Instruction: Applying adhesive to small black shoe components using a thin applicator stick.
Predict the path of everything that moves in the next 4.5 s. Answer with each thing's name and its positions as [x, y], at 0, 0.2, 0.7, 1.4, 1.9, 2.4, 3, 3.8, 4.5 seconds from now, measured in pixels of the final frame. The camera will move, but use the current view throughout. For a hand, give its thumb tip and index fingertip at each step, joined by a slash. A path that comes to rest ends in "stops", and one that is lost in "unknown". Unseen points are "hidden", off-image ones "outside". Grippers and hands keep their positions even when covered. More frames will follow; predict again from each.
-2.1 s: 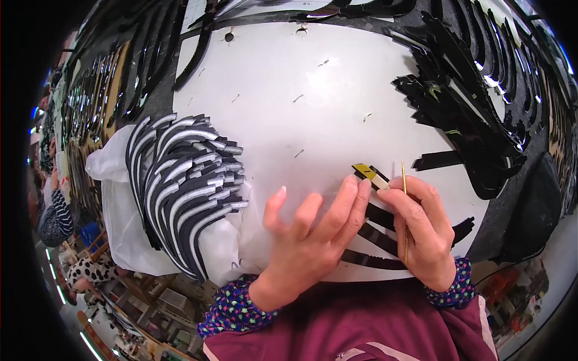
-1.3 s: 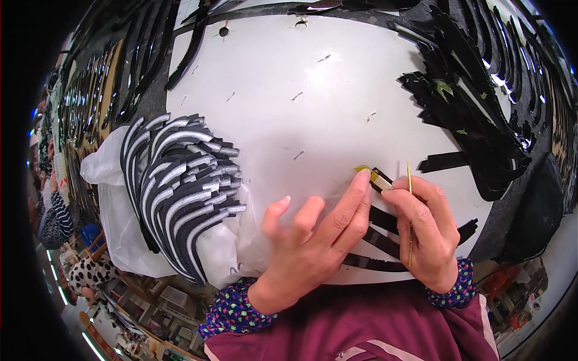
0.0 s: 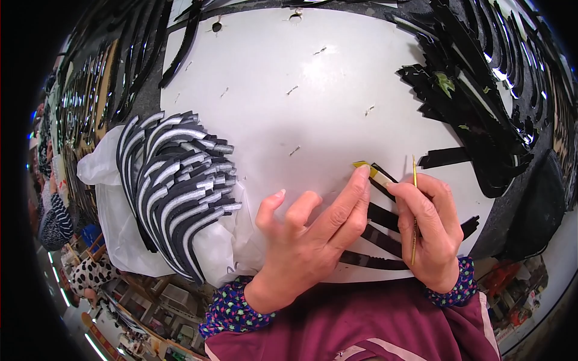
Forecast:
thin yellow applicator stick: [414, 210] [414, 210] [426, 215] [459, 211] [433, 181] [436, 176] [417, 212] [426, 210] [417, 238]
yellow and white template strip: [381, 180] [380, 179] [384, 183] [391, 182] [380, 165] [380, 163] [378, 170] [382, 171] [380, 208]
left hand: [339, 215]/[354, 201] [338, 215]/[355, 199] [350, 214]/[357, 187] [342, 206]/[372, 177] [349, 205]/[372, 183] [352, 206]/[372, 183] [353, 208]/[364, 176] [328, 232]/[350, 206] [335, 233]/[348, 215]

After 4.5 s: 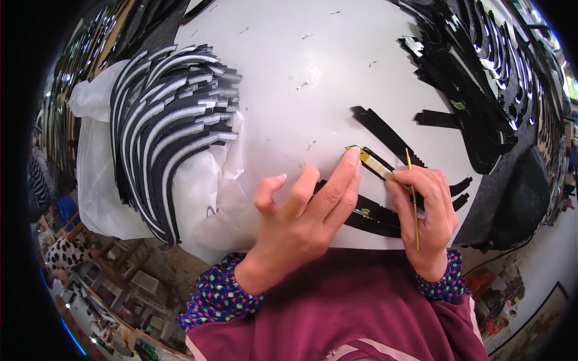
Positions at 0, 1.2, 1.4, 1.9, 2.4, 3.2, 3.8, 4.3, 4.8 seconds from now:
thin yellow applicator stick: [414, 198] [409, 205] [408, 204] [406, 199] [427, 163] [419, 163] [399, 188] [409, 188] [393, 212]
yellow and white template strip: [377, 166] [375, 166] [375, 167] [376, 164] [366, 150] [368, 149] [370, 152] [372, 153] [348, 178]
left hand: [328, 192]/[343, 174] [328, 191]/[347, 173] [320, 191]/[352, 166] [314, 187]/[356, 161] [321, 184]/[359, 159] [328, 184]/[360, 161] [315, 191]/[326, 171] [302, 208]/[320, 183] [305, 210]/[321, 185]
right hand: [393, 182]/[402, 170] [392, 190]/[398, 177] [395, 190]/[397, 177] [398, 190]/[396, 174] [389, 153]/[378, 153] [383, 146]/[376, 146] [384, 170]/[385, 161] [384, 169]/[393, 162] [364, 187]/[374, 180]

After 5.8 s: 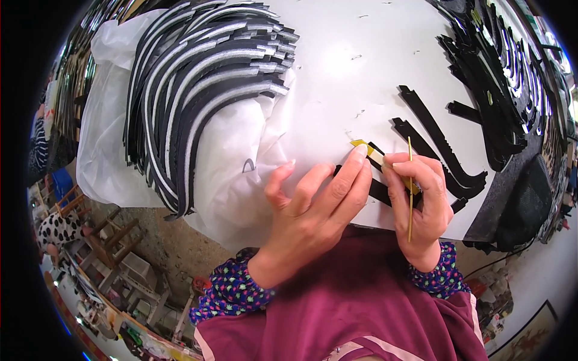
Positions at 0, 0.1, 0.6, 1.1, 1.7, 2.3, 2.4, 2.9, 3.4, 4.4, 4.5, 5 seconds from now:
thin yellow applicator stick: [411, 189] [411, 189] [411, 188] [408, 192] [405, 194] [405, 194] [406, 194] [436, 183] [427, 164] [421, 183] [402, 185] [415, 187]
left hand: [343, 187]/[356, 170] [341, 187]/[360, 167] [344, 187]/[361, 166] [340, 185]/[357, 166] [338, 184]/[365, 158] [334, 184]/[369, 161] [334, 184]/[370, 160] [335, 186]/[370, 162] [340, 188]/[372, 165] [342, 184]/[370, 160] [345, 183]/[367, 158] [319, 198]/[337, 176]
right hand: [384, 169]/[398, 161] [385, 169]/[399, 160] [386, 170]/[399, 160] [386, 172]/[400, 165] [390, 173]/[396, 167] [389, 173]/[396, 167] [389, 172]/[395, 167] [407, 162]/[400, 150] [393, 147]/[384, 146] [398, 162]/[397, 155] [387, 166]/[391, 156] [391, 165]/[402, 159]

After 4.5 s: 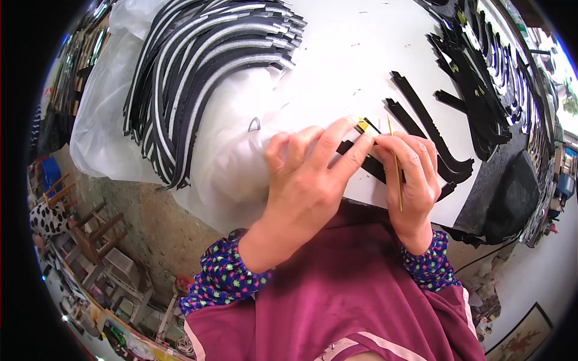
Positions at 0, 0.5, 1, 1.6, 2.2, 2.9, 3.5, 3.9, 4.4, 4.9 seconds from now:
thin yellow applicator stick: [396, 163] [408, 164] [408, 154] [432, 156] [390, 178] [385, 183] stops
yellow and white template strip: [371, 132] [378, 130] [377, 123] [402, 119] [360, 150] stops
curved black shoe strip: [398, 168] [398, 168] [398, 168] [396, 147] [396, 140] stops
left hand: [341, 162]/[363, 137] [315, 177]/[335, 153] [317, 180]/[339, 155] [354, 167]/[383, 139] [323, 183]/[341, 160] [319, 184]/[335, 165] [320, 183]/[334, 169] stops
right hand: [381, 146]/[386, 135] [385, 145]/[396, 136] [391, 134]/[401, 123] [408, 133]/[420, 121] [371, 159]/[380, 150] [369, 164]/[377, 154] [367, 164]/[374, 156] stops

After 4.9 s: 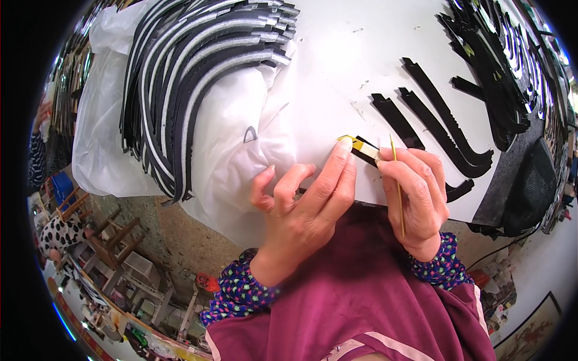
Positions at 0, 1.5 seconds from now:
right hand: [380, 165]/[385, 158] [376, 177]/[380, 163]

